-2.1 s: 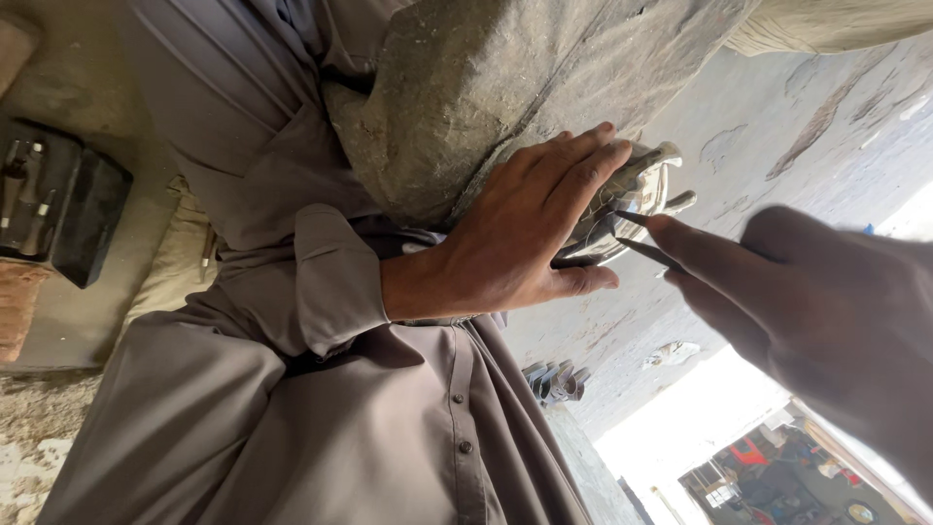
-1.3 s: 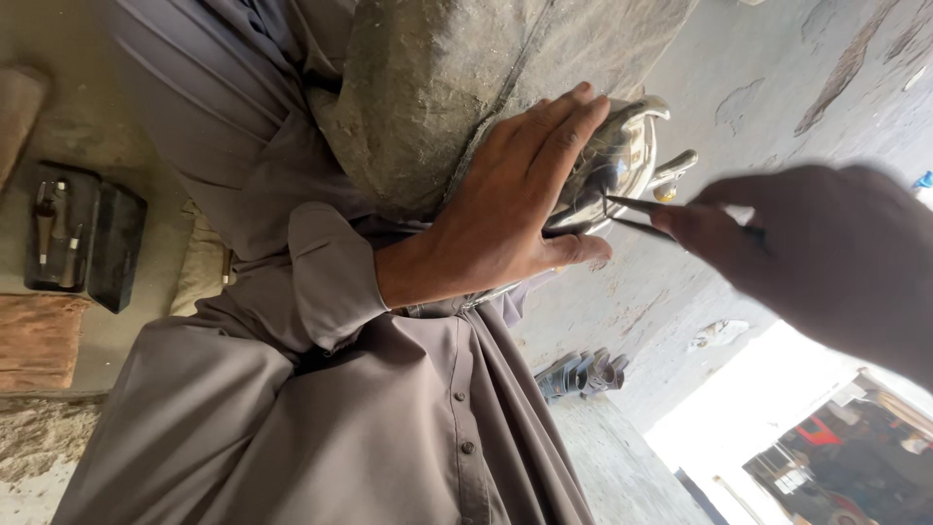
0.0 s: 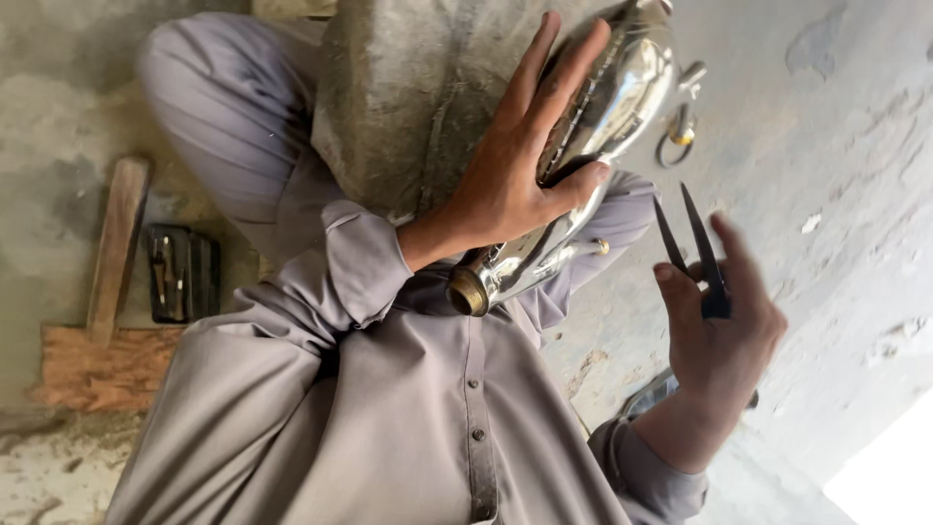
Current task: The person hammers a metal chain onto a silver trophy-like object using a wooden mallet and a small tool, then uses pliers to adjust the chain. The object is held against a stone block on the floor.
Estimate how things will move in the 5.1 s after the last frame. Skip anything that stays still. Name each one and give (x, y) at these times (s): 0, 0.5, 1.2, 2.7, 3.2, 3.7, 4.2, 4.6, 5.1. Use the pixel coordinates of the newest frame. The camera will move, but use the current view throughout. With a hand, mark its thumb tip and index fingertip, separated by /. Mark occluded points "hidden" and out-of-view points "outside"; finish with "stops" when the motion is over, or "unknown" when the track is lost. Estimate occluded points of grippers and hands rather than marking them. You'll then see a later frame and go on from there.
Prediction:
shiny silver animal-shaped vessel: (583, 153) (599, 164) (587, 170) (565, 156) (547, 139) (544, 146) (572, 150) (573, 158) (580, 165)
black metal divider compass: (695, 255) (690, 215) (666, 210) (631, 161) (648, 146) (636, 138) (615, 147) (611, 157) (620, 163)
left hand: (601, 178)/(572, 68) (616, 210)/(606, 92) (604, 211)/(574, 68) (602, 178)/(565, 24) (590, 171)/(550, 6) (589, 177)/(553, 5) (610, 179)/(560, 30) (607, 183)/(553, 40) (598, 193)/(549, 47)
right hand: (664, 267)/(722, 236) (666, 211)/(707, 172) (646, 229)/(682, 193) (646, 195)/(654, 165) (653, 168)/(642, 113) (654, 175)/(646, 119) (660, 189)/(640, 159) (651, 193)/(628, 175) (648, 213)/(630, 173)

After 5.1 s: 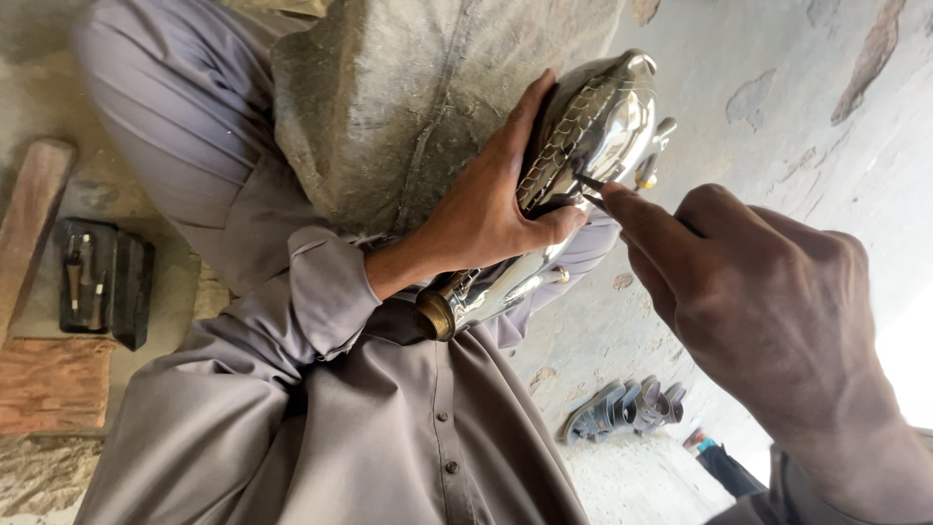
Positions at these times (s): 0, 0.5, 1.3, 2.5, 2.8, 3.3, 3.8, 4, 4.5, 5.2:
shiny silver animal-shaped vessel: (561, 193) (560, 201) (560, 203) (560, 212) (567, 212) (564, 210) (582, 212) (585, 213) (578, 208) (558, 193)
black metal divider compass: (605, 197) (617, 250) (625, 261) (595, 277) (614, 271) (611, 250) (674, 245) (653, 255) (636, 287) (651, 252)
left hand: (575, 220)/(541, 77) (572, 230)/(539, 90) (588, 238)/(543, 105) (567, 269)/(538, 117) (576, 257)/(539, 119) (549, 229)/(540, 120) (553, 214)/(551, 133) (553, 215)/(552, 135) (537, 213)/(539, 139) (518, 187)/(520, 107)
right hand: (628, 247)/(614, 208) (601, 269)/(638, 233) (606, 274)/(650, 231) (598, 298)/(582, 281) (619, 309)/(632, 295) (637, 283)/(589, 245) (660, 292)/(642, 227) (633, 295)/(652, 227) (649, 255)/(617, 276) (641, 276)/(663, 220)

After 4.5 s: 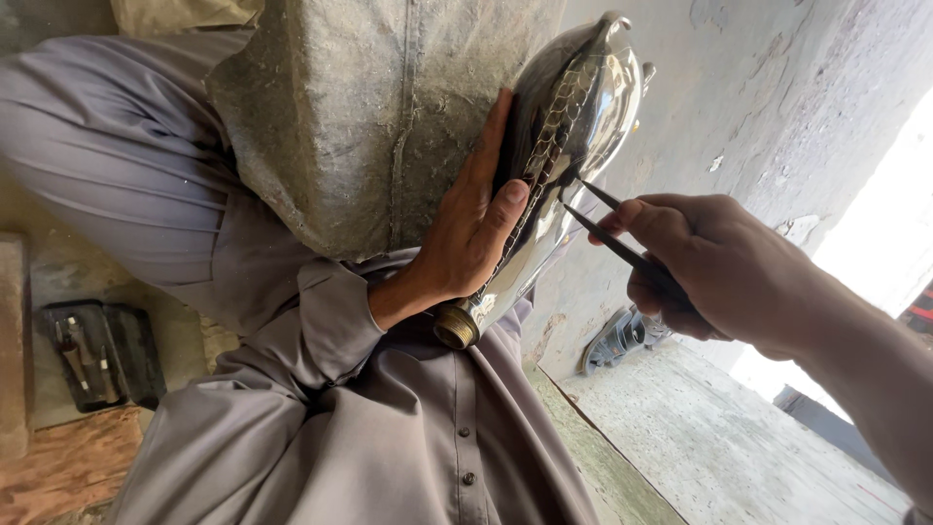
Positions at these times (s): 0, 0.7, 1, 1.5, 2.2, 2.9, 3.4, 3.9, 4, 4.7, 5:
shiny silver animal-shaped vessel: (551, 175) (527, 162) (523, 172) (519, 170) (518, 169) (519, 159) (530, 166) (524, 169) (521, 168) (529, 172) (533, 178)
black metal divider compass: (624, 241) (635, 207) (617, 251) (567, 262) (545, 260) (516, 246) (552, 253) (544, 281) (543, 269) (551, 278) (532, 271)
left hand: (510, 191)/(495, 105) (484, 168)/(466, 75) (519, 225)/(474, 113) (523, 253)/(474, 132) (520, 260)/(469, 134) (526, 252)/(475, 138) (526, 261)/(474, 138) (470, 234)/(421, 118) (451, 201)/(431, 120) (480, 209)/(467, 146) (479, 206)/(467, 141)
right hand: (632, 207)/(603, 231) (629, 233)/(642, 171) (604, 277)/(634, 227) (559, 289)/(577, 242) (544, 294)/(558, 257) (546, 286)/(543, 275) (547, 289)/(549, 254) (527, 311)/(569, 266) (530, 302)/(575, 260) (557, 305)/(578, 310) (532, 311)/(552, 264)

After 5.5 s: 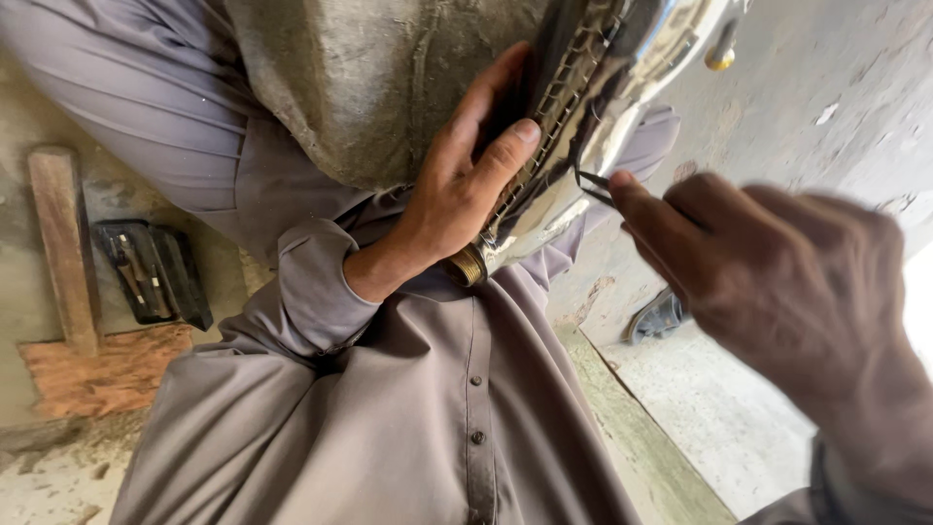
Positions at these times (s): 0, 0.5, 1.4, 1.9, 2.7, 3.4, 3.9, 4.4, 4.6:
shiny silver animal-shaped vessel: (586, 109) (574, 83) (578, 78) (581, 78) (586, 80) (594, 83) (590, 76) (594, 86) (594, 87)
black metal divider compass: (605, 190) (586, 168) (572, 250) (574, 251) (550, 256) (567, 254) (586, 247) (576, 240) (574, 238)
left hand: (525, 131)/(517, 58) (516, 112)/(508, 35) (523, 233)/(480, 131) (533, 236)/(483, 130) (530, 252)/(490, 136) (539, 255)/(496, 141) (554, 250)/(497, 140) stops
right hand: (642, 219)/(621, 185) (618, 202)/(611, 159) (567, 273)/(594, 238) (562, 270)/(590, 237) (558, 286)/(549, 270) (602, 281)/(545, 269) (599, 295)/(606, 247) (590, 289)/(593, 254) (589, 294)/(586, 254)

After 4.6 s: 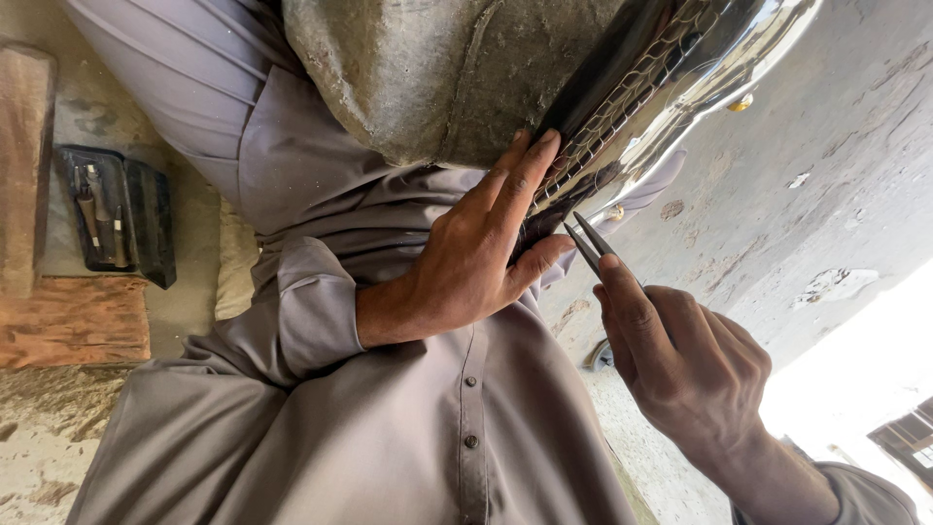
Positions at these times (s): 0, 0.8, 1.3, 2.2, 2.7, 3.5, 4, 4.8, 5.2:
shiny silver animal-shaped vessel: (649, 102) (660, 102) (662, 113) (656, 121) (657, 123) (601, 98) (587, 128) (603, 125) (602, 115)
black metal divider compass: (595, 248) (621, 250) (597, 272) (605, 263) (609, 269) (599, 272) (578, 252) (570, 239) (564, 253)
left hand: (571, 251)/(546, 143) (574, 264)/(556, 143) (578, 277)/(563, 160) (581, 279)/(568, 156) (580, 286)/(561, 154) (521, 233)/(492, 136) (540, 217)/(506, 144) (551, 242)/(503, 143) (547, 247)/(512, 149)
right hand: (599, 305)/(606, 264) (665, 283)/(607, 251) (580, 317)/(614, 273) (594, 289)/(653, 270) (624, 297)/(648, 321) (604, 278)/(625, 251) (573, 267)/(605, 244) (575, 268)/(593, 236) (595, 256)/(563, 251)

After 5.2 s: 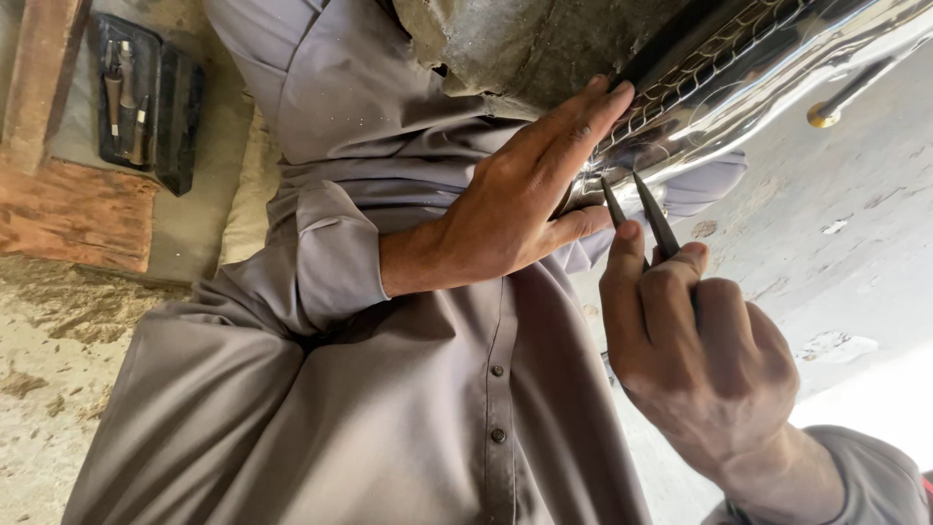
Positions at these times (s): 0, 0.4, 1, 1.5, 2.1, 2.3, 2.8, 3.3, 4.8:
shiny silver animal-shaped vessel: (714, 80) (724, 86) (726, 68) (748, 40) (774, 4) (774, 1) (784, 4) outside (785, 23)
black metal divider compass: (639, 226) (663, 242) (700, 214) (692, 234) (813, 190) (830, 157) (806, 151) (810, 159) (772, 166)
left hand: (609, 225)/(606, 102) (613, 234)/(605, 112) (601, 223)/(594, 95) (605, 68)/(626, 5) (703, 145)/outside (711, 124)/outside (710, 122)/outside (704, 140)/outside (695, 197)/outside
right hand: (674, 234)/(639, 223) (692, 260)/(657, 241) (718, 250)/(727, 245) (688, 244)/(706, 223) (787, 205)/(839, 176) (806, 183)/(866, 130) (777, 167)/(843, 121) (790, 158)/(852, 120) (792, 189)/(756, 158)

